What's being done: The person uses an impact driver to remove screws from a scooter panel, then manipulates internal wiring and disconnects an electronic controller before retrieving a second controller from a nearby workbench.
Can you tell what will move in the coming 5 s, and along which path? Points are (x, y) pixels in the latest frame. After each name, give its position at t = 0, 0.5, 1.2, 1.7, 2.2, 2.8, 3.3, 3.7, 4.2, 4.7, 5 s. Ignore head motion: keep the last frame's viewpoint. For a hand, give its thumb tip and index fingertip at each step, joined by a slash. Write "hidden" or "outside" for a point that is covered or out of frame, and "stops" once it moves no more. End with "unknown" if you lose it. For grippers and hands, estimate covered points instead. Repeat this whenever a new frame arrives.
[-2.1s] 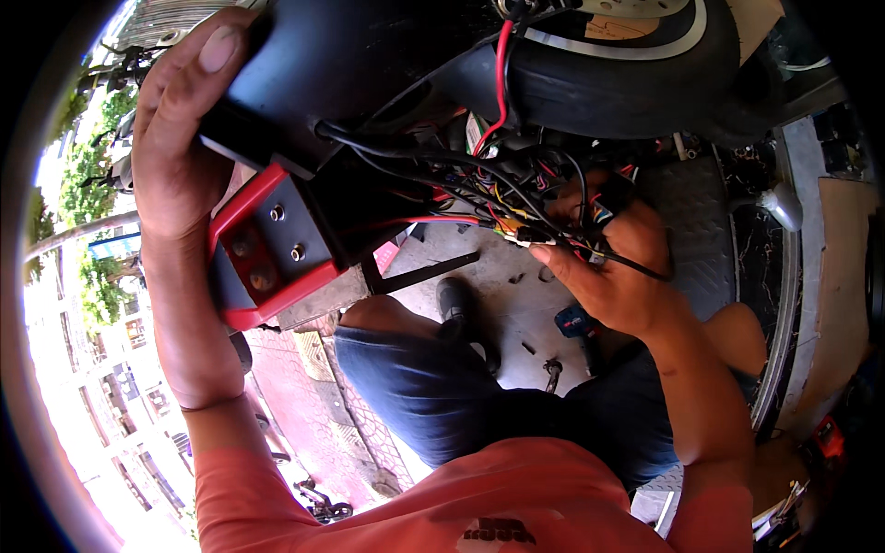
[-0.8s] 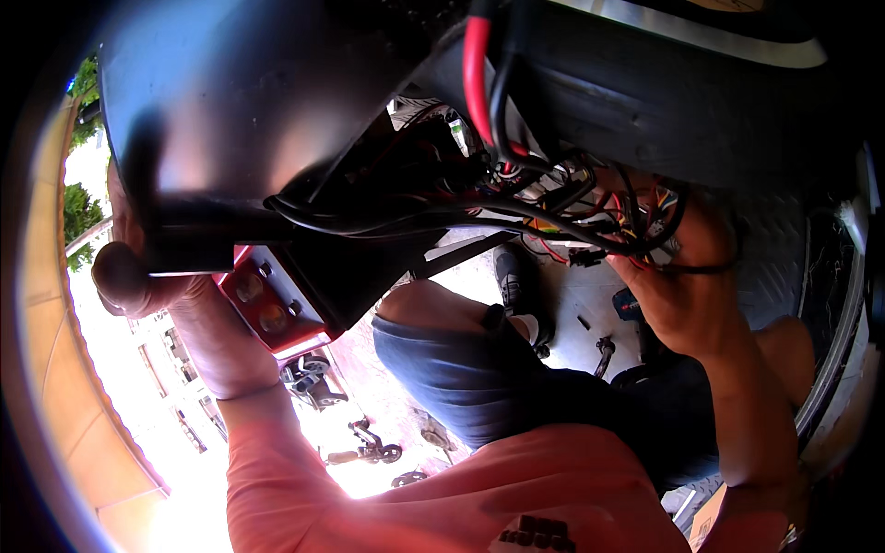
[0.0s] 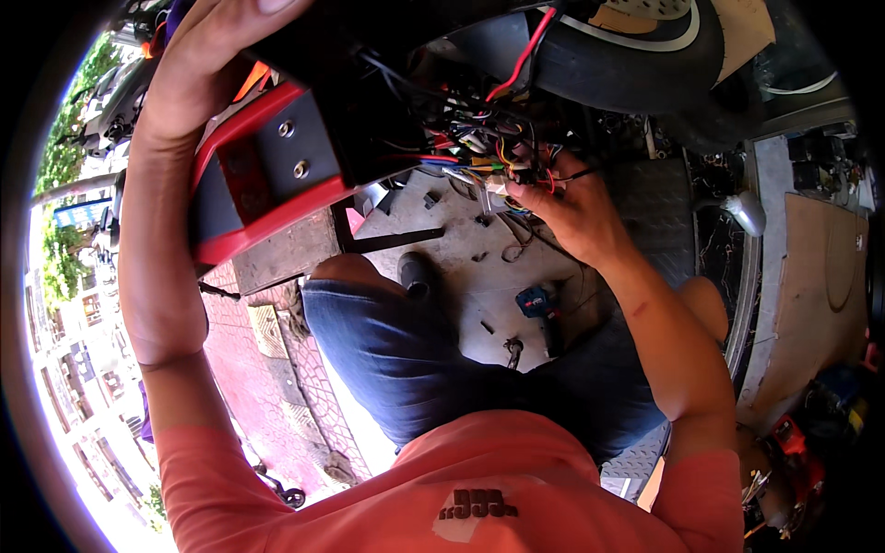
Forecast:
silver controller box with coloured wires: hidden (511, 197) (515, 249) (502, 213) (483, 235) (474, 277) (522, 291) (519, 289) (559, 289) (551, 273) (549, 274)
black scooter cover panel: (359, 28) (492, 146) stops
right hand: (515, 187)/(514, 157) (539, 165)/(542, 147) (521, 164)/(527, 142) (535, 189)/(540, 181) (536, 209)/(543, 212) (503, 236)/(502, 228) (567, 202)/(542, 211) (575, 201)/(550, 202) (581, 209)/(541, 214) (575, 208)/(535, 221) (579, 209)/(533, 222)

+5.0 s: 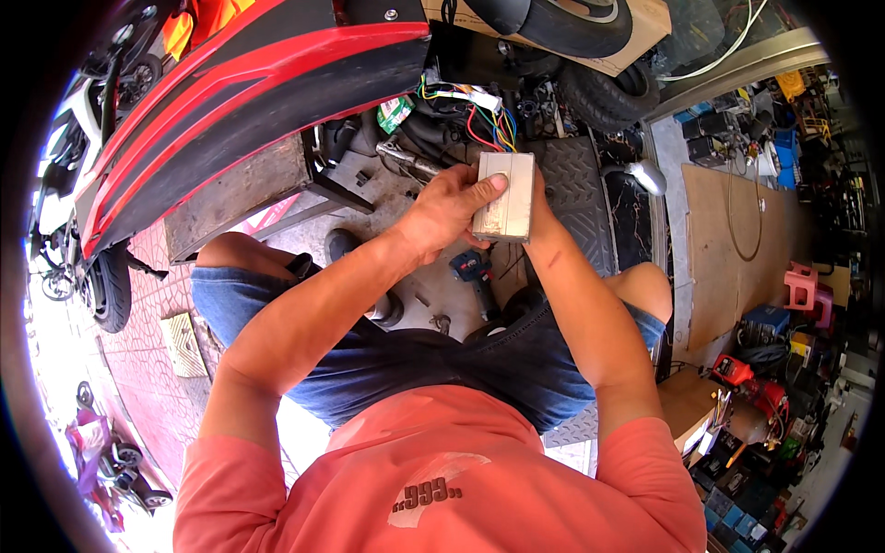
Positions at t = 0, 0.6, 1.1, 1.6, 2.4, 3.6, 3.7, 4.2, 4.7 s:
silver controller box with coloured wires: (503, 196) (513, 196) (469, 191) (450, 177) (457, 187) (465, 185) (459, 184) (471, 182) (481, 205)
left hand: (506, 174)/(498, 187) (513, 182)/(504, 189) (460, 153)/(473, 171) (461, 127)/(469, 122) (447, 145)/(463, 131) (454, 128)/(470, 123) (455, 125)/(467, 124) (476, 133)/(482, 132) (476, 131)/(479, 139)
right hand: (520, 151)/(483, 161) (525, 152)/(488, 153) (513, 133)/(484, 137) (480, 152)/(479, 169) (505, 140)/(530, 80) (496, 134)/(487, 125) (495, 138)/(486, 132) (494, 144)/(490, 135) (496, 146)/(496, 136)

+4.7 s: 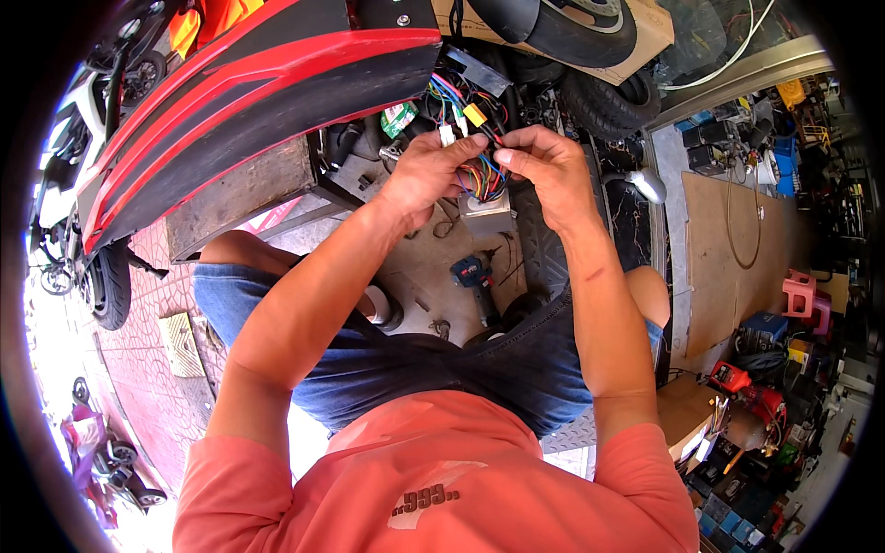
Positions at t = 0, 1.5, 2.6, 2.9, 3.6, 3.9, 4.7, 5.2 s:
silver controller box with coloured wires: (485, 212) (470, 216) (470, 203) (479, 222) (502, 205) stops
left hand: (482, 138)/(484, 146) (474, 140)/(479, 153) (477, 150)/(476, 157) (502, 189)/(502, 175) (510, 182)/(507, 175) (515, 180)/(510, 169) (506, 181)/(506, 175) (508, 180)/(511, 180)
right hand: (501, 154)/(502, 144) (500, 137)/(495, 150) (512, 156)/(503, 164) (521, 151)/(511, 156) (539, 141)/(527, 147) (537, 140)/(530, 146) (536, 143)/(523, 153) (531, 152)/(521, 155)

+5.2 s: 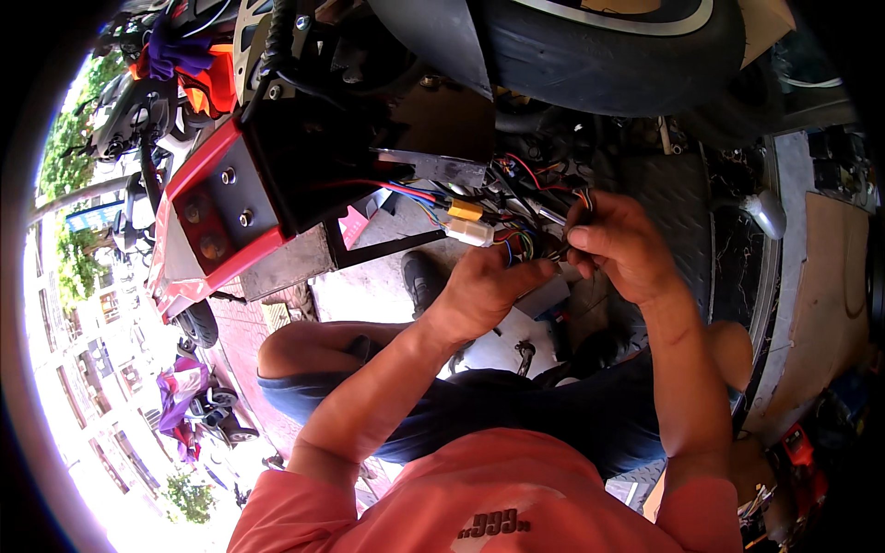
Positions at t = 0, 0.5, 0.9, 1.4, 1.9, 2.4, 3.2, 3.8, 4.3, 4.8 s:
silver controller box with coloured wires: (543, 296) hidden hidden hidden (493, 249) (434, 255) hidden hidden hidden hidden
left hand: (546, 265)/(557, 256) (546, 273)/(553, 251) (561, 270)/(555, 255) (543, 261)/(548, 251) (501, 260)/(470, 211) (148, 222)/(163, 231) (165, 243)/(177, 261) (185, 246)/(192, 254) (185, 252)/(191, 255) (185, 254)/(189, 256)
right hand: (578, 230)/(568, 229) (568, 245)/(557, 245) (572, 221)/(556, 244) (572, 184)/(561, 205) (560, 167)/(552, 176) (534, 224)/(530, 214) unknown

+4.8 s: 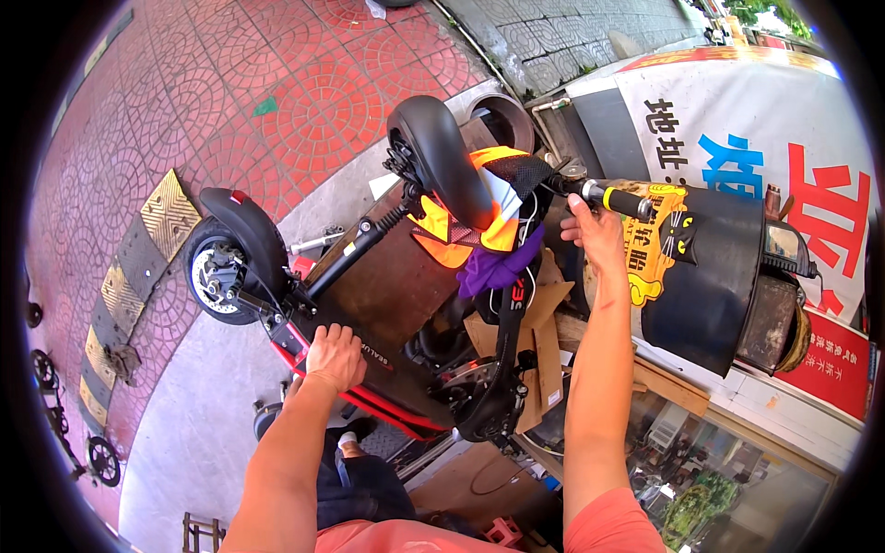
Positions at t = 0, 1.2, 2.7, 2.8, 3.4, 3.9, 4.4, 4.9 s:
left hand: (360, 360)/(351, 352) (363, 363)/(355, 357) (349, 343)/(339, 338) (349, 341)/(339, 335) (364, 422)/(346, 423) (477, 466)/(467, 465) (548, 507)/(543, 499) (651, 465)/(661, 459)
right hand: (575, 195)/(573, 205) (473, 123)/(485, 137) (426, 461)/(426, 453) (427, 475)/(425, 470) outside outside outside (525, 518)/(523, 516)

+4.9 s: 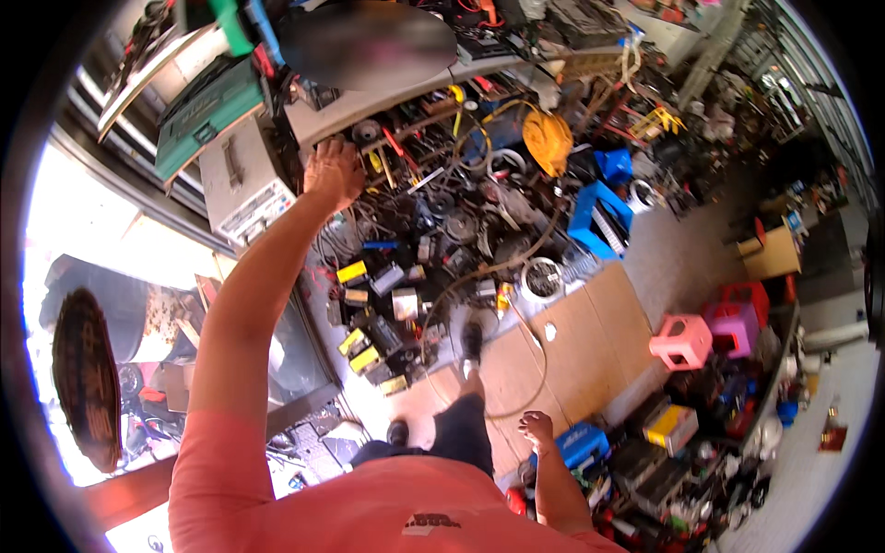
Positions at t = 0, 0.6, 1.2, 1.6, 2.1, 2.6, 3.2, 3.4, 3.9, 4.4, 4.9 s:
long reddish-brown flat tool: (440, 173) (432, 120) (419, 108) (429, 136) (496, 328) (348, 483) outside outside outside (199, 534) (201, 531)
left hand: (361, 170)/(350, 141) (365, 126)/(377, 88) (367, 127)/(374, 90) (370, 136)/(377, 93) (445, 325)/(429, 310) outside outside outside outside outside outside
right hand: (525, 414)/(523, 414) (413, 179)/(423, 170) (414, 176)/(422, 170) (459, 220)/(469, 217) (522, 315)/(527, 314) (492, 410)/(497, 406) (297, 483)/(297, 480) (268, 504)/(271, 497) (273, 520)/(276, 520) (244, 510)/(246, 503) (243, 522)/(247, 517)

